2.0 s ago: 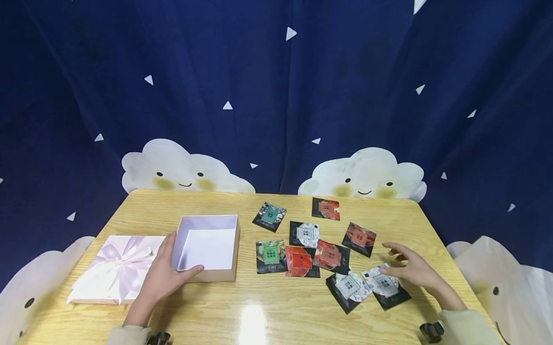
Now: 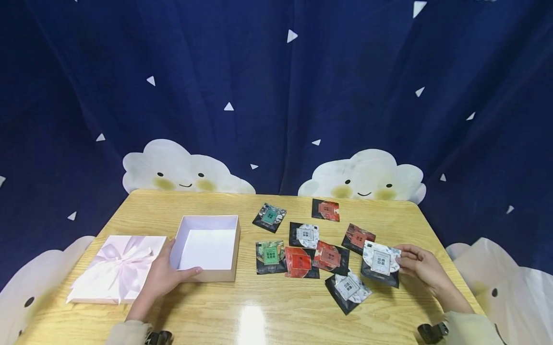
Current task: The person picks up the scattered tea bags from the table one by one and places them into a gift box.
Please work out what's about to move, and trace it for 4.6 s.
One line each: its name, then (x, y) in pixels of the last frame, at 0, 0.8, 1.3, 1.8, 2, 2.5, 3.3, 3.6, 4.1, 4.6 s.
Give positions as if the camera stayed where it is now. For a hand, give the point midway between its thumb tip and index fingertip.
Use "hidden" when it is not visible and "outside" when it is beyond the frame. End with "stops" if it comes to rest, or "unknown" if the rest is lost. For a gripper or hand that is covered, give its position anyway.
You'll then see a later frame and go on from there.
white and black tea bag: (381, 264) (357, 247) (343, 237) (329, 229) (323, 226) (305, 217) (276, 210) (262, 213) (239, 219) (223, 226)
right hand: (395, 253) (372, 238) (358, 228) (345, 220) (339, 217) (322, 208) (293, 201) (279, 203) (258, 209) (240, 215)

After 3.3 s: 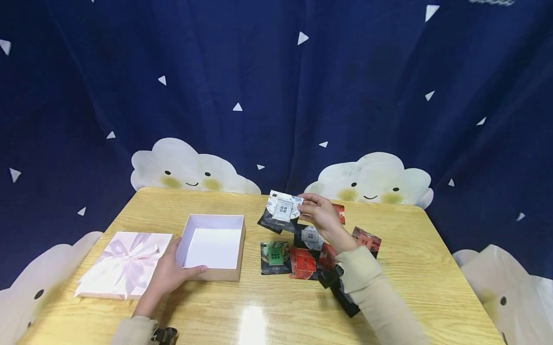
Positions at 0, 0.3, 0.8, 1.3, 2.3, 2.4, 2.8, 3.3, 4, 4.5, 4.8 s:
white and black tea bag: (283, 211) (268, 213) (245, 219) (229, 226) (213, 252) stops
right hand: (299, 203) (285, 204) (264, 209) (246, 215) (234, 223) (235, 223) (242, 222) (254, 219) (272, 216) (291, 215) (303, 216)

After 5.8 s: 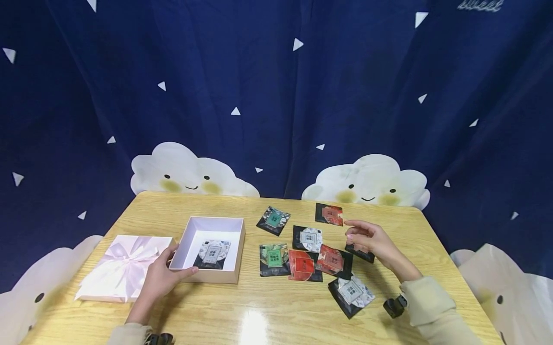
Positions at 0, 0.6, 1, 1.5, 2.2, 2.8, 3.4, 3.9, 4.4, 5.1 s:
dark red and black tea bag: (359, 248) (359, 248) (359, 248) (362, 241) (363, 240) (366, 240) (365, 239) (362, 232) (363, 222) (343, 218)
right hand: (348, 228) (364, 230) (370, 232) (371, 239) (373, 244) (384, 237) (385, 233) (381, 228) (382, 219) (363, 215)

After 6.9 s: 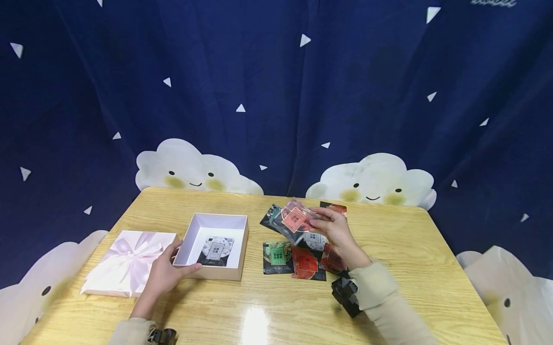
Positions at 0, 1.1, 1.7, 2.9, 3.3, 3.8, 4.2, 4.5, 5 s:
dark red and black tea bag: (292, 220) (254, 219) (230, 231) (210, 251) stops
right hand: (313, 215) (273, 212) (249, 222) (241, 225) (248, 222) (259, 220) (271, 221) (280, 222) (301, 226)

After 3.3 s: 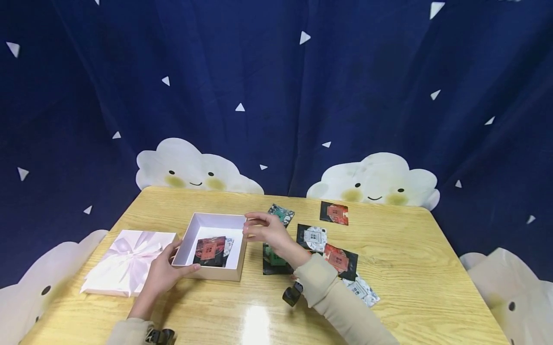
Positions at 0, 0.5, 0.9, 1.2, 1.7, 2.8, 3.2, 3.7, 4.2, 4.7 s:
right hand: (247, 222) (258, 221) (271, 221) (280, 223) (300, 226) (333, 235) (345, 240) (348, 253) (353, 260) (357, 257)

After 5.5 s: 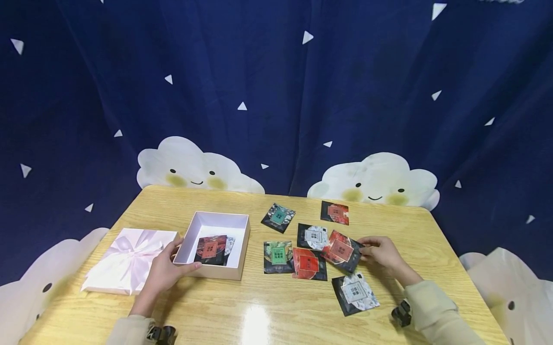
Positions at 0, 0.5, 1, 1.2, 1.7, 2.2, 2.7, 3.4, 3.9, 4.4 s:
red and black tea bag: (342, 251) (341, 246) (338, 240) (336, 237) (330, 230) (318, 225) (303, 219) (282, 216) (264, 216) (246, 218)
right hand: (360, 246) (361, 241) (357, 234) (356, 231) (352, 225) (339, 220) (325, 213) (304, 210) (285, 209) (267, 211)

